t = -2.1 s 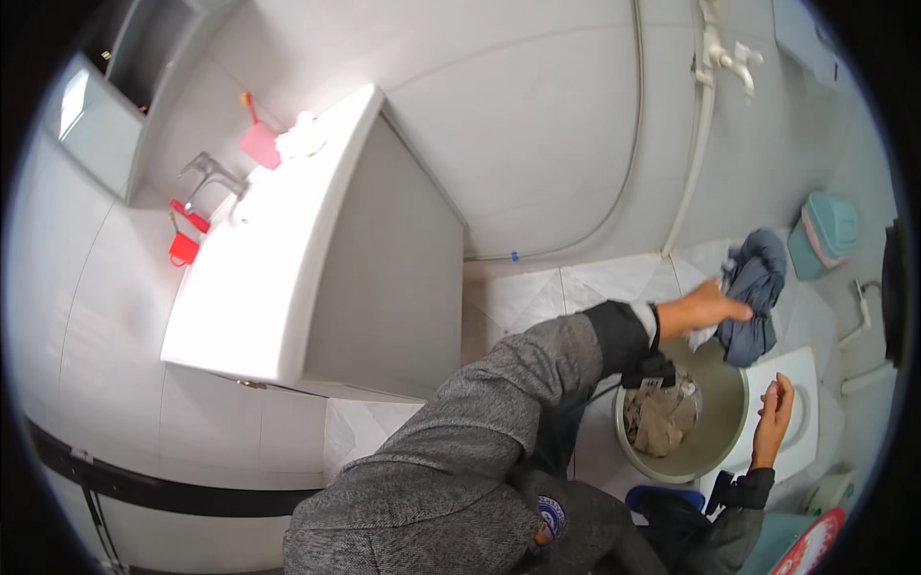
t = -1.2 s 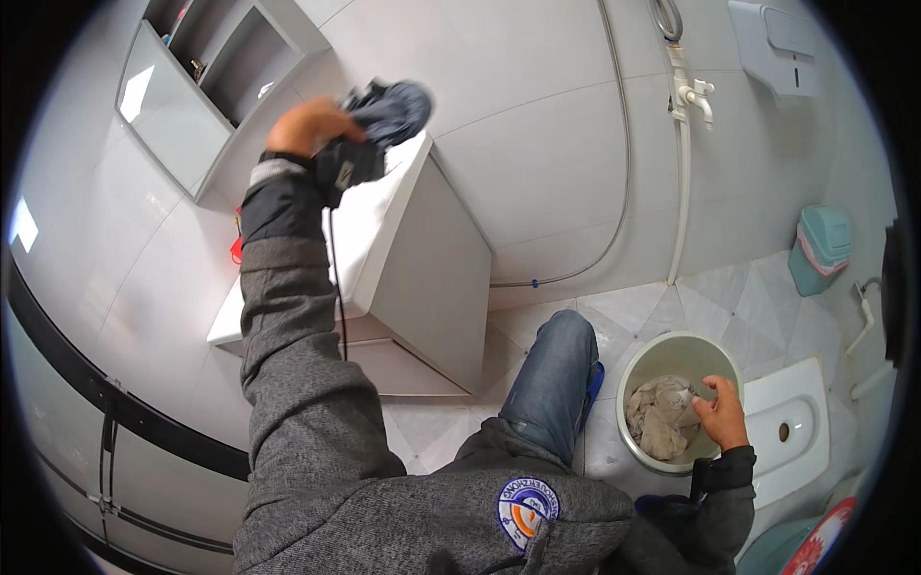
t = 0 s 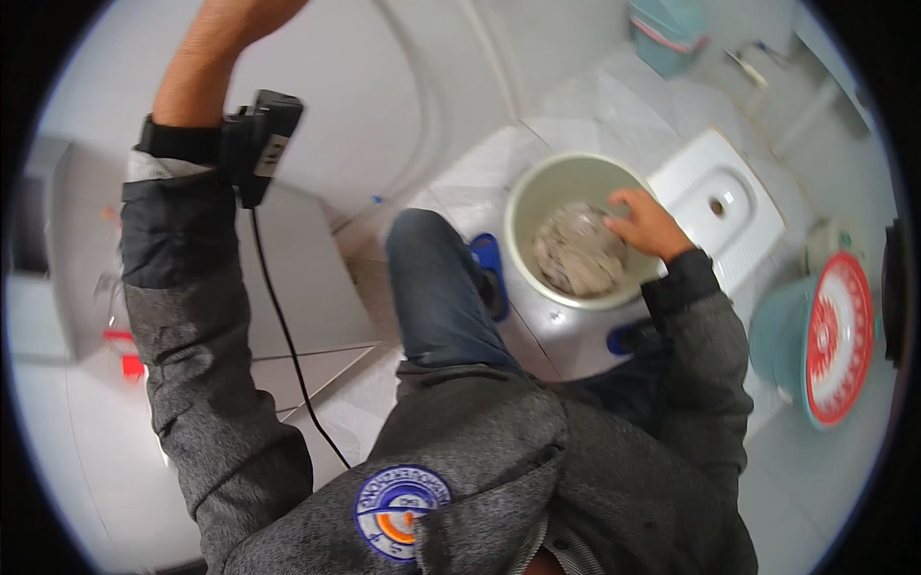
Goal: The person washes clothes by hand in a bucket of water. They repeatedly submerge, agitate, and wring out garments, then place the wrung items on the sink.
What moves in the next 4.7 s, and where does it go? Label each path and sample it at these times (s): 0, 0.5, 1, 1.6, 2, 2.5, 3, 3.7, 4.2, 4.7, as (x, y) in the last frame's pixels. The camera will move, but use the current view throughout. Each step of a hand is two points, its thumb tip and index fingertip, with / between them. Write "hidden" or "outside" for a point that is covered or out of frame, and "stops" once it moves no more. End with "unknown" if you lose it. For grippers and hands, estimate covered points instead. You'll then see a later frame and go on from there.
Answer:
beige garment: (578, 250) (578, 250) (600, 247) (575, 235) (567, 190) (582, 233) (592, 247) (568, 267) (562, 197) (583, 244)
left hand: outside (495, 73)/(526, 79) (486, 83)/(511, 88) (452, 63)/(477, 62) (444, 60)/(468, 62) (437, 61)/(455, 64) (428, 84)/(459, 86) (427, 93)/(446, 92) (443, 62)/(456, 64) (445, 66)/(456, 70)
right hand: (610, 222)/(615, 202) (605, 203)/(612, 201) (556, 283)/(563, 261) (595, 243)/(597, 230) (600, 205)/(595, 192) (601, 229)/(610, 210) (549, 270)/(568, 260) (555, 247)/(569, 242) (588, 205)/(579, 200) (604, 268)/(609, 232)

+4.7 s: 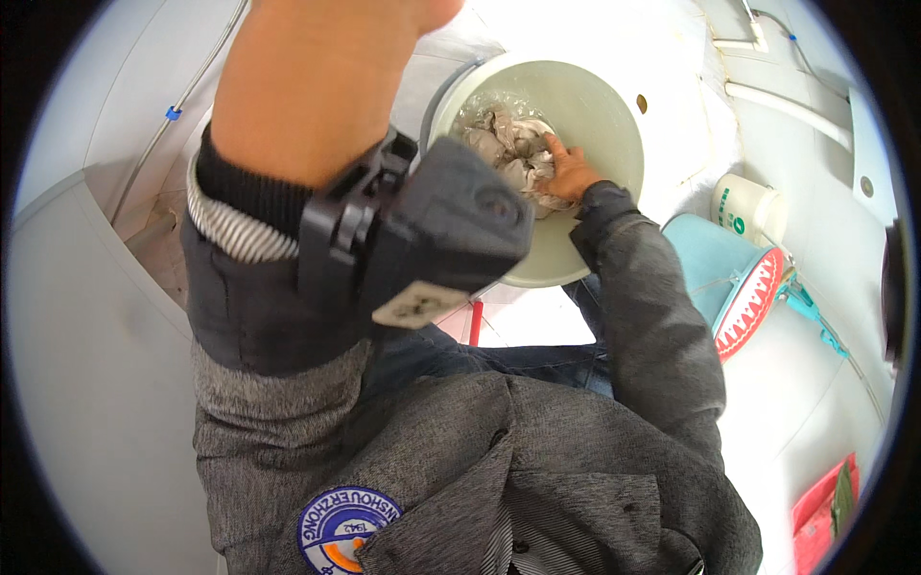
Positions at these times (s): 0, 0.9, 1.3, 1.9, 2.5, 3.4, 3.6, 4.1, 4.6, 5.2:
beige garment: (512, 155) (511, 136) (548, 168) (498, 153) (519, 145) (502, 151) (511, 146) (506, 149) (539, 163) (507, 149)
right hand: (536, 190)/(543, 135) (540, 113)/(547, 114) (576, 200)/(565, 174) (485, 189)/(484, 129) (535, 141)/(539, 126) (480, 185)/(493, 136) (470, 183)/(475, 142) (520, 118)/(534, 118) (567, 193)/(569, 176) (478, 179)/(492, 135)

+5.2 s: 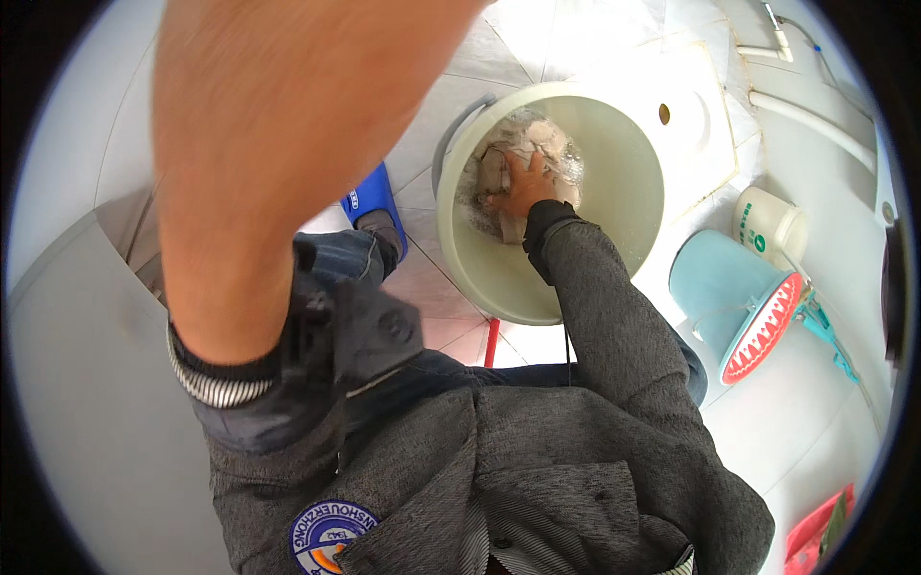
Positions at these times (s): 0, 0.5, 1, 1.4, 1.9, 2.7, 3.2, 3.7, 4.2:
beige garment: (525, 170) (519, 171) (571, 194) (524, 174) (510, 167) (545, 175) (517, 179) (504, 168) (516, 221)
right hand: (495, 201)/(510, 154) (546, 132)/(551, 140) (614, 245)/(614, 205) (546, 207)/(561, 142) (505, 171)/(515, 150) (548, 231)/(556, 197) (507, 237)/(504, 175) (488, 192)/(498, 174) (498, 148)/(518, 121)

